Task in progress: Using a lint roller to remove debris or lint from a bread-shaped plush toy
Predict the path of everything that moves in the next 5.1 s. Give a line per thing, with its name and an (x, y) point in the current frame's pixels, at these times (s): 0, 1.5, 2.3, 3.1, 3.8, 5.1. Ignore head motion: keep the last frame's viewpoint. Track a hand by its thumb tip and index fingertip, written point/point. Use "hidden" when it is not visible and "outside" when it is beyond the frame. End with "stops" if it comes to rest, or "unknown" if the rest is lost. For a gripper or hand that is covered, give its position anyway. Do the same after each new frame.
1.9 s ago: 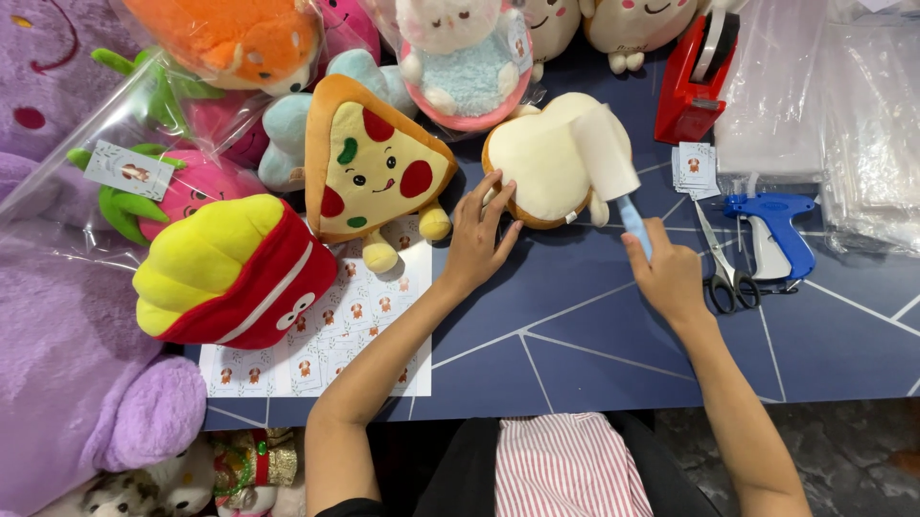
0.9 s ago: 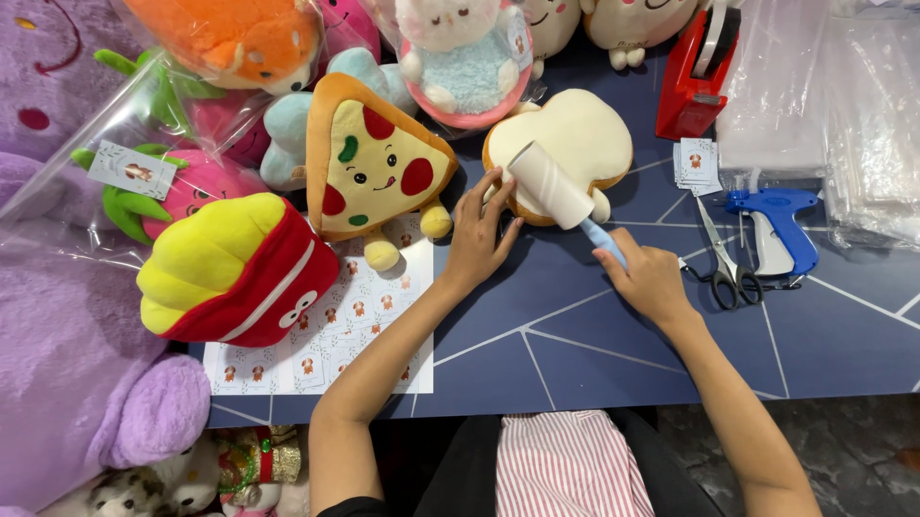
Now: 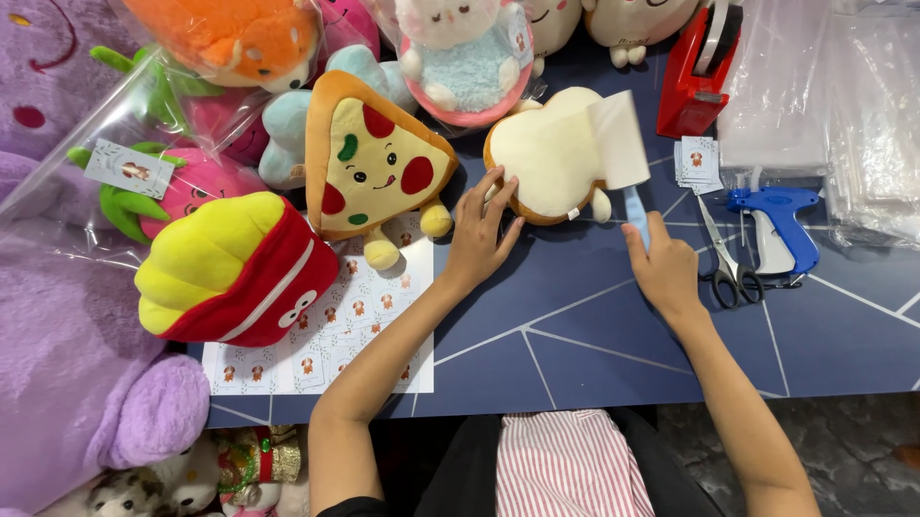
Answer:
lint roller with blue handle: (624, 159) (574, 193) (583, 184) (586, 179) (567, 193) (586, 184)
right hand: (625, 229)/(641, 233) (608, 248)/(616, 245) (605, 242)/(619, 239) (602, 241)/(624, 239) (592, 253)/(611, 246) (598, 247)/(620, 244)

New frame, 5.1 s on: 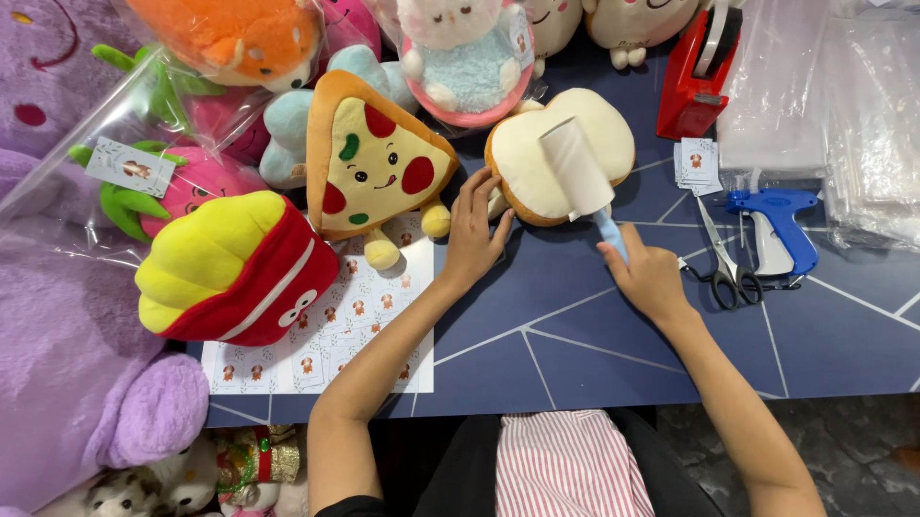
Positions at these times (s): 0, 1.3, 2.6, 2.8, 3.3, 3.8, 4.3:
lint roller with blue handle: (586, 184) (640, 157) (556, 209) (553, 213) (601, 172) (596, 174) (570, 197)
right hand: (598, 247)/(621, 245) (637, 226)/(649, 235) (587, 260)/(602, 254) (591, 261)/(599, 260) (613, 237)/(620, 243) (617, 237)/(625, 238) (605, 247)/(610, 244)

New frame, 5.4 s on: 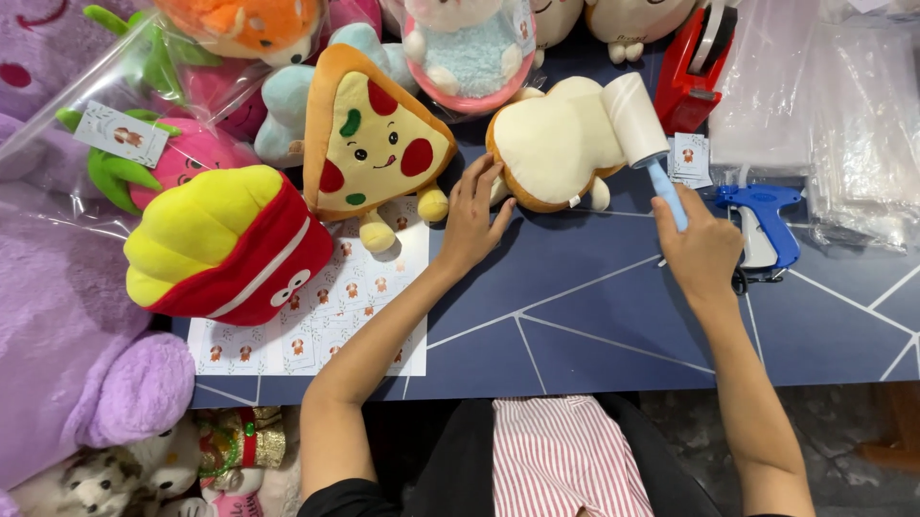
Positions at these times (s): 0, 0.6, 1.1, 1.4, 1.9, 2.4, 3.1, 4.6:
lint roller with blue handle: (643, 138) (623, 141) (560, 183) (618, 139) (567, 174) (636, 135) (643, 135) (616, 150)
right hand: (654, 201)/(672, 192) (643, 202)/(654, 188) (601, 233)/(609, 212) (638, 199)/(648, 186) (594, 230)/(607, 221) (644, 202)/(651, 203) (649, 201)/(653, 213) (619, 217)/(629, 224)

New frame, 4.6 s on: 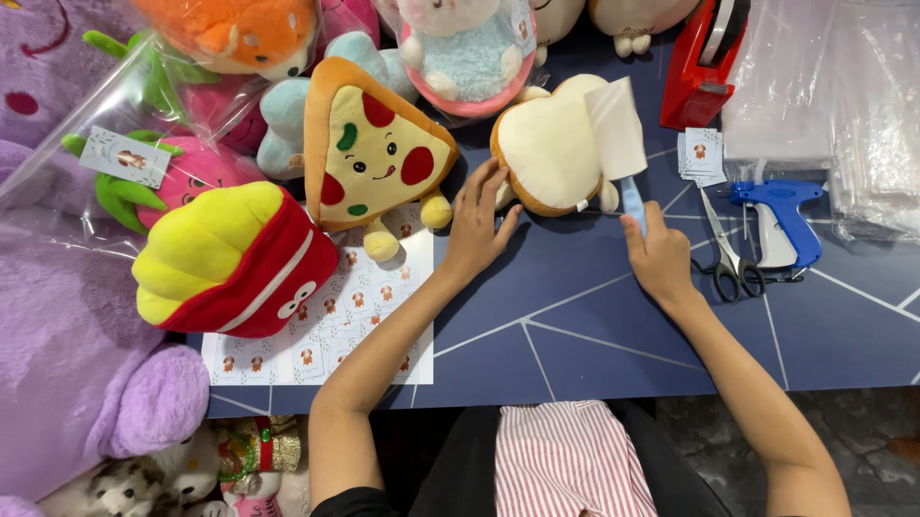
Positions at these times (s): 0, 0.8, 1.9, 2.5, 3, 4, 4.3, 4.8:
lint roller with blue handle: (621, 149) (605, 158) (600, 159) (565, 193) (617, 150) (581, 179) (645, 140) (597, 164)
right hand: (625, 219)/(637, 226) (616, 225)/(633, 225) (619, 222)/(634, 224) (598, 242)/(614, 238) (626, 218)/(641, 222) (600, 234)/(624, 232) (639, 208)/(656, 214) (608, 227)/(631, 227)

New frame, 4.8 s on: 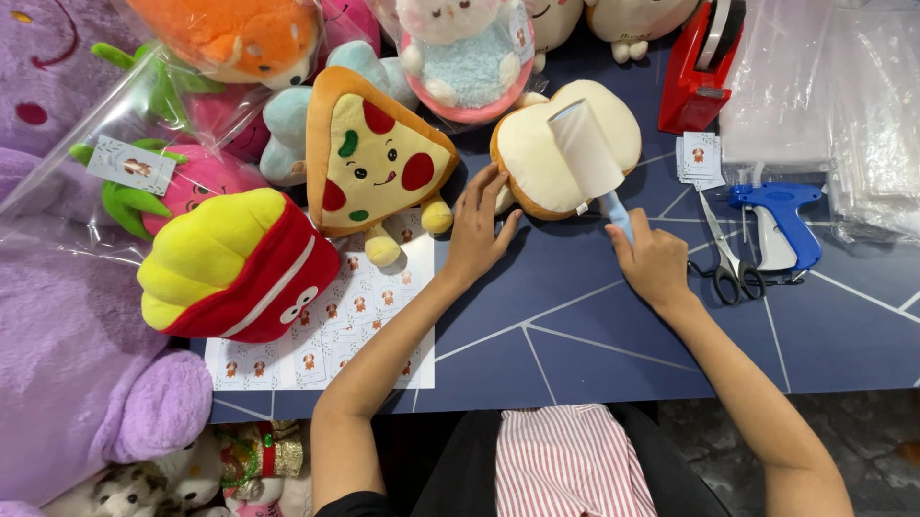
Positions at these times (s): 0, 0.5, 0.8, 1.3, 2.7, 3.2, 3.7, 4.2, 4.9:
lint roller with blue handle: (597, 168) (571, 188) (627, 149) (565, 194) (580, 183) (653, 141) (590, 174) (591, 173) (622, 152)
right hand: (607, 230)/(631, 230) (592, 245)/(615, 241) (627, 217)/(645, 222) (593, 246)/(614, 242) (599, 240)/(622, 239) (649, 211)/(662, 219) (609, 233)/(629, 232) (604, 236)/(625, 234) (625, 223)/(641, 225)

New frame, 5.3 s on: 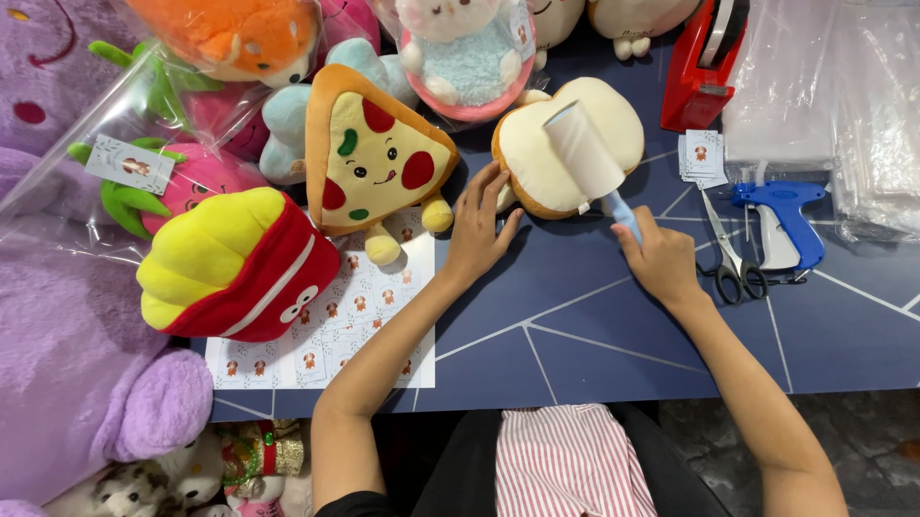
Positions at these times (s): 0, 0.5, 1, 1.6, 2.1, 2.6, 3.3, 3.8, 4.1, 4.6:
lint roller with blue handle: (595, 168) (592, 172) (652, 136) (615, 156) (650, 142) (581, 187) (586, 168) (573, 174) (614, 144) (571, 174)
bread slice plush toy: (566, 148) (566, 148) (566, 148) (566, 148) (572, 150) (560, 131) (547, 124) (549, 122) stops
left hand: (520, 209)/(510, 170) (520, 208)/(509, 170) (520, 209)/(509, 170) (506, 198)/(496, 157) (540, 165)/(501, 145) (531, 178)/(481, 121) (516, 175)/(473, 128) (516, 173)/(474, 125) stops
right hand: (613, 229)/(633, 227) (607, 234)/(627, 232) (648, 208)/(663, 214) (633, 221)/(633, 228) (660, 204)/(653, 218) (611, 239)/(628, 234) (602, 225)/(625, 223) (595, 226)/(617, 223) (617, 208)/(631, 212) (600, 222)/(618, 213)

